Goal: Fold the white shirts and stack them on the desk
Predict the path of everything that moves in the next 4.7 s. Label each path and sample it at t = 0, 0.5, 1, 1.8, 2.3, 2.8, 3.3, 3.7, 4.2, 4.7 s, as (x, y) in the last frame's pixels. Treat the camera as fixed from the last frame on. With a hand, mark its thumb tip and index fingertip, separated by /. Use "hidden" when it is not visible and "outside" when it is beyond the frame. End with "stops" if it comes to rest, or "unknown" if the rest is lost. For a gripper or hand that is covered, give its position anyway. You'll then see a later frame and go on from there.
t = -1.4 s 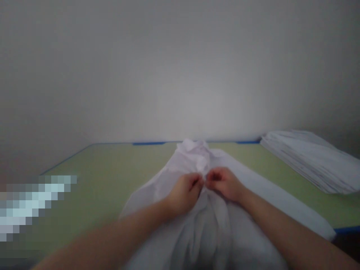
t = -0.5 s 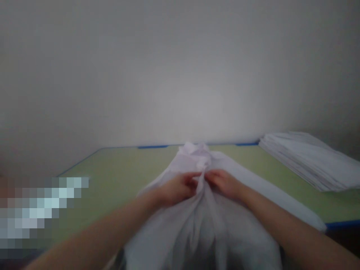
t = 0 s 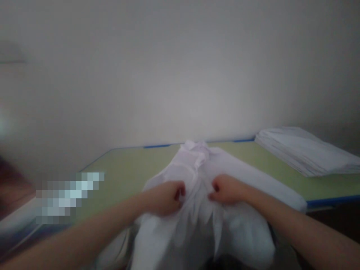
white long-sleeved shirt: (201, 201) (202, 205) (205, 205) (208, 204) stops
left hand: (178, 204)/(183, 198) (193, 216)/(192, 212) (200, 208)/(198, 214) (209, 211)/(207, 219) (211, 215)/(209, 224) (208, 217)/(210, 227) (207, 213)/(208, 225) (208, 207)/(205, 218) (206, 190)/(202, 195) (200, 215)/(200, 218)
right hand: (211, 199)/(220, 198) (219, 205)/(222, 206) (222, 204)/(227, 205) (213, 216)/(216, 224) (218, 223)/(215, 227) (214, 223)/(214, 225) (213, 217)/(212, 219) (213, 210)/(216, 212) (216, 209)/(218, 212) (226, 207)/(224, 209)

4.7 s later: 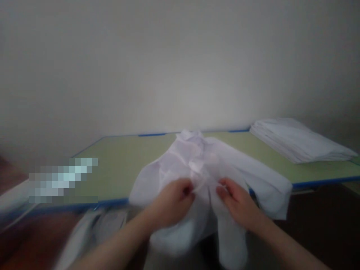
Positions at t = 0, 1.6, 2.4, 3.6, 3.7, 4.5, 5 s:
white long-sleeved shirt: (202, 184) (204, 191) (202, 192) (197, 189) stops
left hand: (194, 196)/(194, 199) (195, 229)/(195, 213) (195, 224)/(204, 220) (200, 216)/(201, 203) (202, 215)/(201, 201) (205, 216)/(205, 203) (203, 215)/(201, 203)

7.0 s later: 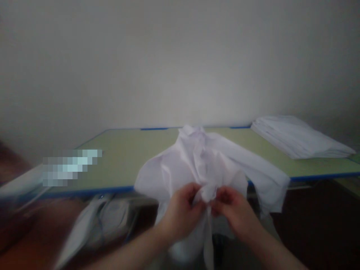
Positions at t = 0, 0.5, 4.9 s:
white long-sleeved shirt: (201, 178) (202, 180) (217, 193)
left hand: (207, 202)/(208, 195) (205, 206)/(205, 192) (156, 136)/(148, 128)
right hand: (210, 203)/(214, 202) (213, 205)/(209, 203) (272, 136)/(265, 134)

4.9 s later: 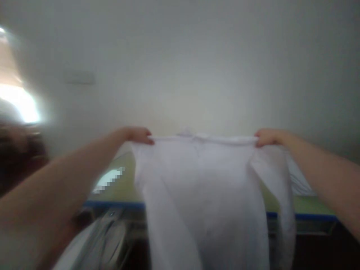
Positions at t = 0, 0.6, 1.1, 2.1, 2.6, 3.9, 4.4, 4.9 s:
white long-sleeved shirt: (205, 210) (189, 181) (194, 185) (189, 185) (196, 185) (187, 179) (185, 174) (185, 168)
left hand: (152, 144)/(148, 139) (159, 135)/(160, 140) (166, 149)/(165, 152) (165, 146)/(163, 149) (215, 145)/(216, 146) (206, 161)/(207, 155) (184, 144)/(185, 145) (179, 140)/(182, 143)
right hand: (261, 147)/(256, 146) (230, 144)/(229, 146) unknown

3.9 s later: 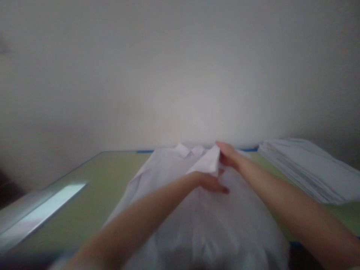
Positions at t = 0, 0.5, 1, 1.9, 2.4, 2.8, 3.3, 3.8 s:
white long-sleeved shirt: (198, 210) (195, 200) (194, 196) (195, 197) (194, 199) stops
left hand: (219, 186)/(218, 172) (188, 157)/(189, 157) (182, 153)/(186, 155) (182, 179)/(186, 180) (181, 175)/(178, 176) (187, 174)/(178, 175) (188, 168)/(180, 171) (189, 167)/(185, 173)

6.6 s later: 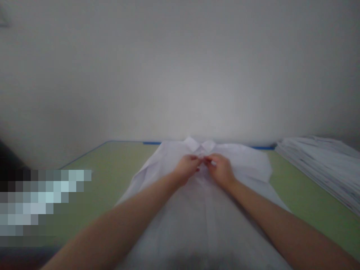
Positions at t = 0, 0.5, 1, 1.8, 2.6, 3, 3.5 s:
right hand: (205, 161)/(202, 159) (204, 165)/(203, 162) (204, 163)/(203, 161) (206, 164)/(207, 165) stops

